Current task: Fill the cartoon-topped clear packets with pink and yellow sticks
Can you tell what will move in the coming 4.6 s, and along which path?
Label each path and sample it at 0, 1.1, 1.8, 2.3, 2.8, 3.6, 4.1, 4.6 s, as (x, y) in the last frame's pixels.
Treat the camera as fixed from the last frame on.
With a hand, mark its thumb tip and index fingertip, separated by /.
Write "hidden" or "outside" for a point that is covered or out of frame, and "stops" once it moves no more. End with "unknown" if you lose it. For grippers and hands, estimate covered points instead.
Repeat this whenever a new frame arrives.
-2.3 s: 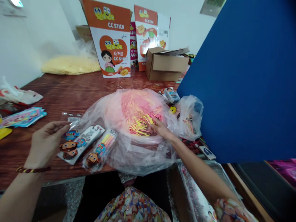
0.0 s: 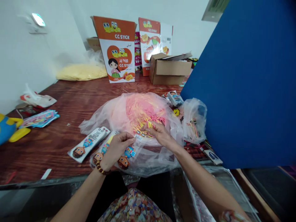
clear cartoon-printed packet: (129, 152) (131, 153) (133, 148) (129, 143) (122, 145) (122, 145) (119, 150) (119, 152)
small bunch of pink and yellow sticks: (149, 126) (147, 126) (136, 138) (130, 137) (124, 137) (123, 138) (121, 143) (121, 145)
left hand: (136, 140)/(133, 143) (133, 143)/(135, 146) (135, 138)/(137, 138) (128, 133)/(130, 132) (127, 142)/(127, 140) (126, 143)/(126, 142) unknown
right hand: (145, 129)/(144, 131) (147, 121)/(145, 122) (139, 126)/(132, 125) (139, 133)/(140, 135) (132, 131)/(134, 131) (124, 138)/(128, 139) (125, 128)/(130, 133) (127, 135)/(127, 137)

